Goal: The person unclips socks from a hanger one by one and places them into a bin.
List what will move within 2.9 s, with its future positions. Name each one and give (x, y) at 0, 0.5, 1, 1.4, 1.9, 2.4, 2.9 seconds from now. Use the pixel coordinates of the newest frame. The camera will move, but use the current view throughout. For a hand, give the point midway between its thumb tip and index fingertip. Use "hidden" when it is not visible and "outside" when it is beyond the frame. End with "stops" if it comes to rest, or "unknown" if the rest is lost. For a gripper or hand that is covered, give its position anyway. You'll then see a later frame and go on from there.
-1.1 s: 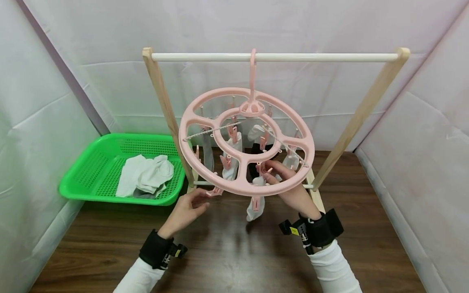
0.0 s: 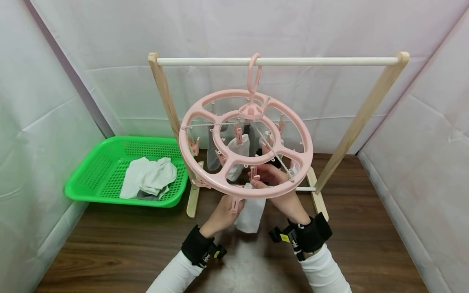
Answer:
white sock: (251, 212) (255, 218) (256, 218) (256, 222) (230, 219) (197, 202) (164, 174)
left hand: (248, 194) (249, 196) (248, 196) (251, 205) (228, 198) (195, 185) (160, 159)
right hand: (254, 174) (251, 172) (254, 169) (258, 170) (261, 168) (254, 178) (260, 195)

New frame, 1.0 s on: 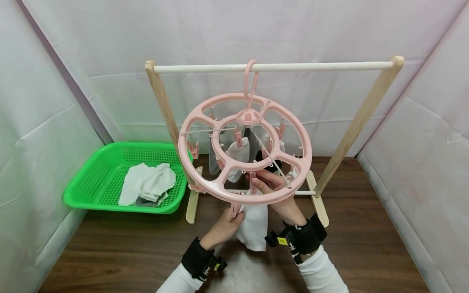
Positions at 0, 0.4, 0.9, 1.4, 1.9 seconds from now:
white sock: (253, 225) (253, 229) (227, 227) (193, 210) (161, 181)
left hand: (247, 201) (250, 209) (227, 203) (194, 191) (158, 165)
right hand: (252, 174) (256, 174) (259, 173) (252, 183) (259, 199)

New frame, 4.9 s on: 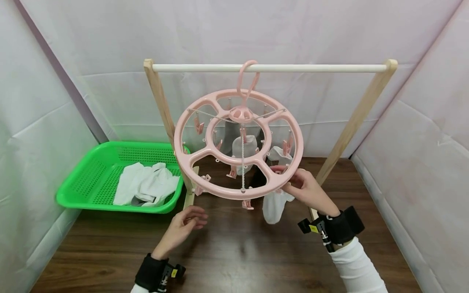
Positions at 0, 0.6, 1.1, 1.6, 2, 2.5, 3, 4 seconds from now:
white sock: (275, 205) (275, 205) (258, 222) (257, 225) (250, 222) (237, 221) (205, 215) (156, 179)
left hand: (204, 213) (236, 212) (260, 203) (259, 212) (254, 206) (238, 211) (208, 206) (154, 172)
right hand: (276, 175) (265, 182) (260, 184) (255, 188) (255, 190) (263, 186) (264, 181) (279, 202)

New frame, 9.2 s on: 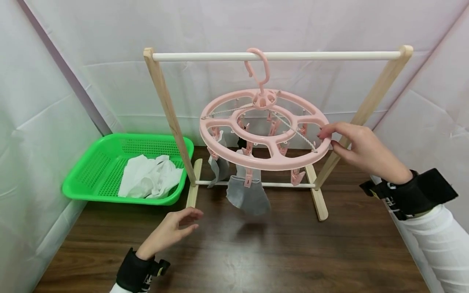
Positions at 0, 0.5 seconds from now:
right hand: (326, 141) (321, 129)

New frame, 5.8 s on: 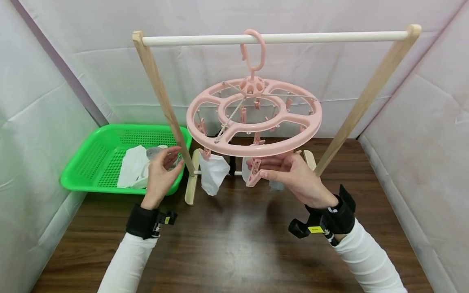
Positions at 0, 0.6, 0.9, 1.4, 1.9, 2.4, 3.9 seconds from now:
gray sock: (276, 185) (276, 185) (276, 185) (276, 185) (276, 185) (276, 185) (225, 208)
left hand: (185, 155) (207, 165) (203, 169) (198, 182) (210, 191) (247, 197) (223, 194)
right hand: (259, 162) (265, 164) (287, 165) (273, 151) (265, 162) (264, 169) (268, 162)

